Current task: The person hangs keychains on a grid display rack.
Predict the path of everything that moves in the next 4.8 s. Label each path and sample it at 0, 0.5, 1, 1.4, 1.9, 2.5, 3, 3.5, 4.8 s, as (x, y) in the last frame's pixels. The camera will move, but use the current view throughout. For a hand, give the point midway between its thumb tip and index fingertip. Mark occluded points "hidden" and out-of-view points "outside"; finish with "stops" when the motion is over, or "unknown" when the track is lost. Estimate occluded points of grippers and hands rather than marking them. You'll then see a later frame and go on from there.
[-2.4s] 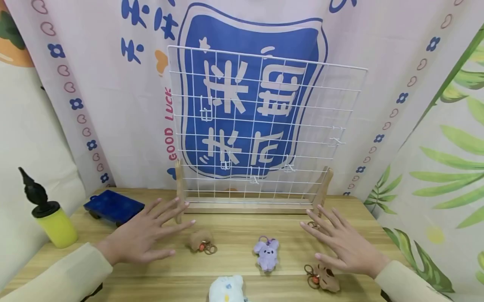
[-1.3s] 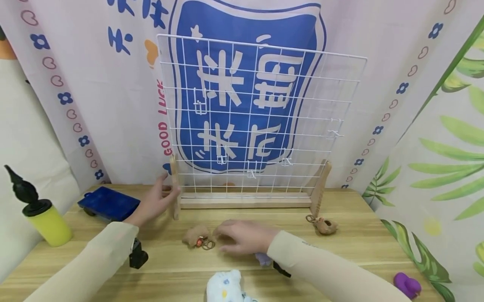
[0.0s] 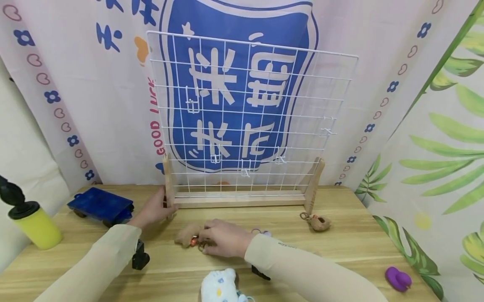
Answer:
brown capybara plush keychain: (188, 237) (188, 237) (187, 236) (188, 236) (192, 239) (198, 203) (194, 160) (189, 137) (191, 134)
right hand: (195, 247) (197, 246) (197, 241) (198, 236) (192, 221) (191, 179) (194, 132) (191, 107) (189, 115)

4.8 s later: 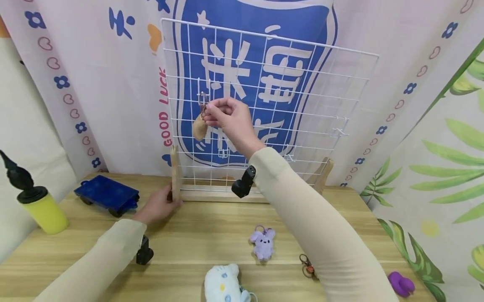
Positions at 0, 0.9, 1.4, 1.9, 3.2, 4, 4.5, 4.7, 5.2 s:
white and blue cat plush keychain: (224, 284) (224, 284) (224, 284) (224, 284) (223, 283) (230, 281) (250, 262) (236, 244) (224, 207)
right hand: (201, 108) (218, 166) (237, 242) unknown

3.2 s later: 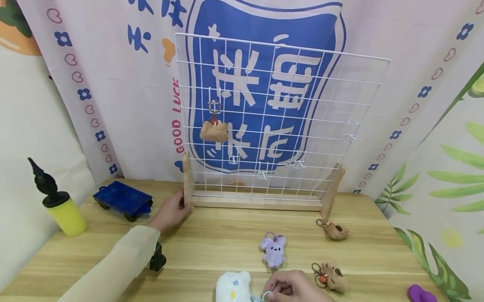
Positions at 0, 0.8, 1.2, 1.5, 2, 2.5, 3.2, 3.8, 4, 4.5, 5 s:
white and blue cat plush keychain: (234, 289) (240, 286) (260, 267) (246, 249) (234, 212) (226, 188) (229, 185) stops
right hand: (260, 295) (258, 270) (257, 244) (256, 222) (244, 186) (235, 165) (232, 165) (233, 165) (239, 164) (249, 180) (260, 217)

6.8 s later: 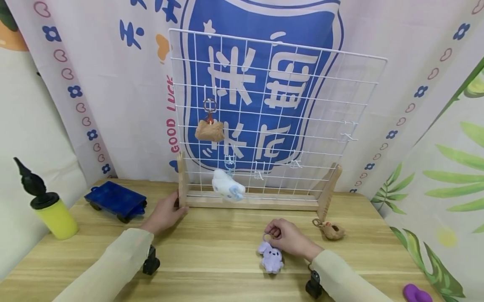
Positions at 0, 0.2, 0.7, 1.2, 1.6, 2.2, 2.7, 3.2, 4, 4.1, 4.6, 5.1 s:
purple bunny plush keychain: (271, 258) (271, 258) (271, 258) (270, 257) (272, 251) (267, 219) (264, 199) (260, 199) (255, 200) (254, 200) (254, 200) (257, 190)
right hand: (260, 238) (260, 237) (261, 237) (261, 233) (263, 225) (263, 200) (261, 182) (258, 179) (256, 180) (256, 181) (260, 183) (265, 189)

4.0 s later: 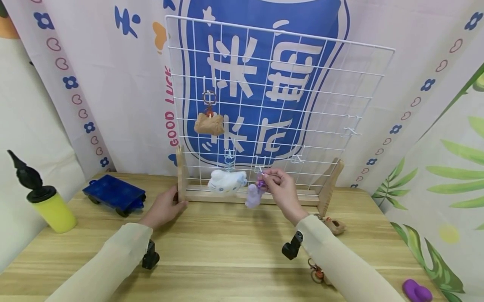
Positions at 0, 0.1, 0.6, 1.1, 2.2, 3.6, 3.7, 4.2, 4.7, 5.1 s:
purple bunny plush keychain: (255, 195) (255, 195) (255, 195) (257, 186) stops
brown capybara plush keychain: (324, 275) (324, 275) (324, 275) (324, 275) (325, 273) (331, 282) (332, 283) (334, 285) (337, 290) (332, 289)
right hand: (257, 175) (257, 176) (260, 178) (265, 184) (303, 266) (308, 275) (308, 276) (309, 275) (308, 273) (310, 265)

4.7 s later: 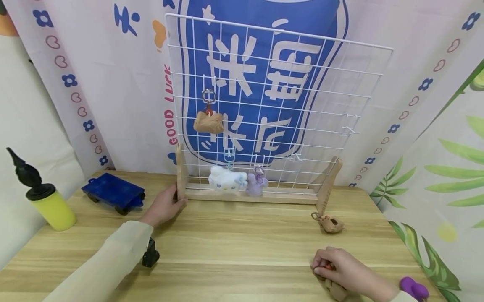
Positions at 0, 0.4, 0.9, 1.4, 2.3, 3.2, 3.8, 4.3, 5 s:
brown capybara plush keychain: (335, 287) (330, 287) (317, 283) (307, 273) (294, 258) (294, 208) (294, 182) (290, 182) (287, 181)
right hand: (306, 271) (308, 263) (304, 255) (298, 242) (290, 233) (295, 184) (297, 162) (294, 162) (289, 163)

